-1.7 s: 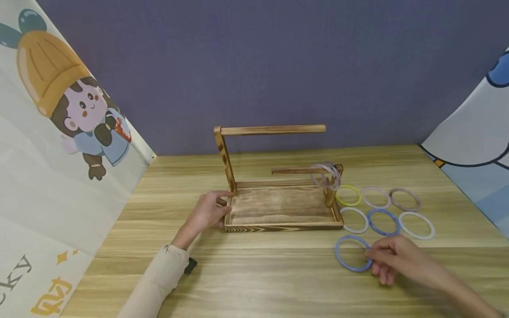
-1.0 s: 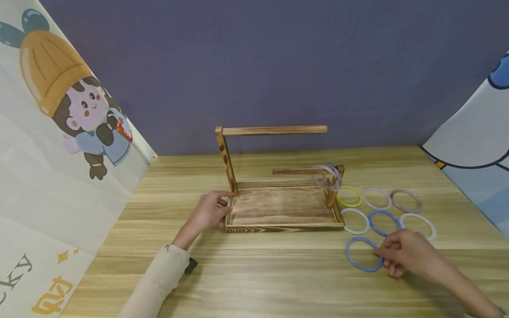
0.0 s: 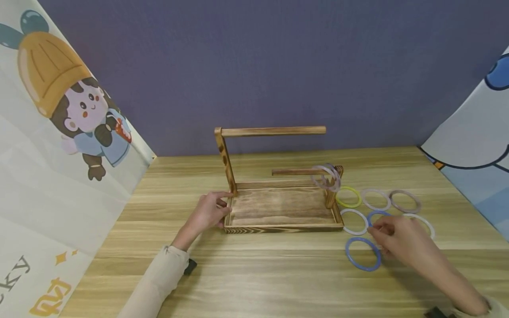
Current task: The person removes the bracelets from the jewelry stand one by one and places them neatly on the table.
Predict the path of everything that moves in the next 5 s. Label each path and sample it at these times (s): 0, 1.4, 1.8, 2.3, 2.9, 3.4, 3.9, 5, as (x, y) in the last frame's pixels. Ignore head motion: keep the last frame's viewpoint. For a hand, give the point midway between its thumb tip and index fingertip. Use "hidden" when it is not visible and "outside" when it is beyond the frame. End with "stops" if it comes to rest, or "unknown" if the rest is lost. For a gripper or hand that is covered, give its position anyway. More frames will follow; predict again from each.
pale pink marbled bracelet: (322, 178) (322, 178) (321, 177) (320, 177) (304, 179) (295, 179) (284, 178) (293, 198)
right hand: (373, 234) (335, 172) (332, 174) (327, 172) (319, 177) (305, 175) (293, 175) (307, 192)

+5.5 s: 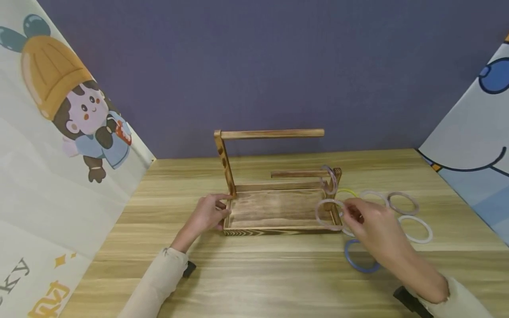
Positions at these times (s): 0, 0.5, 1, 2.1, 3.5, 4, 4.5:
pale pink marbled bracelet: (331, 215) (365, 229) (391, 249) (399, 261) (394, 260) stops
right hand: (348, 211) (385, 229) (410, 246) (416, 260) (385, 217) (344, 189) (337, 184)

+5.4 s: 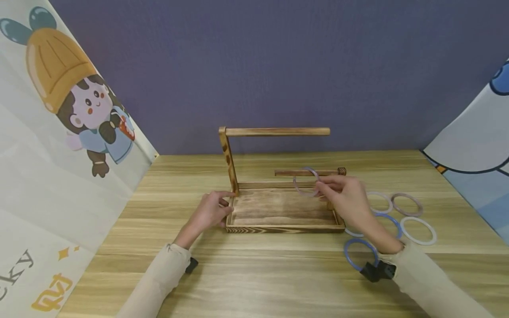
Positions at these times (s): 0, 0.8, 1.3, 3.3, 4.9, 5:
translucent mauve bracelet: (306, 181) (275, 184) (273, 199) hidden (437, 263) (437, 263)
right hand: (319, 184) (287, 184) (287, 199) unknown

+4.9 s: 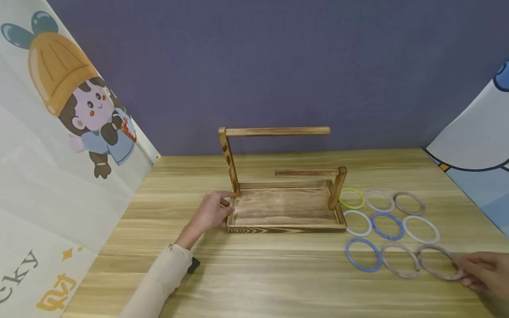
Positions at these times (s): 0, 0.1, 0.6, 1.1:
right hand: (464, 263) (465, 260) (456, 263) (457, 253)

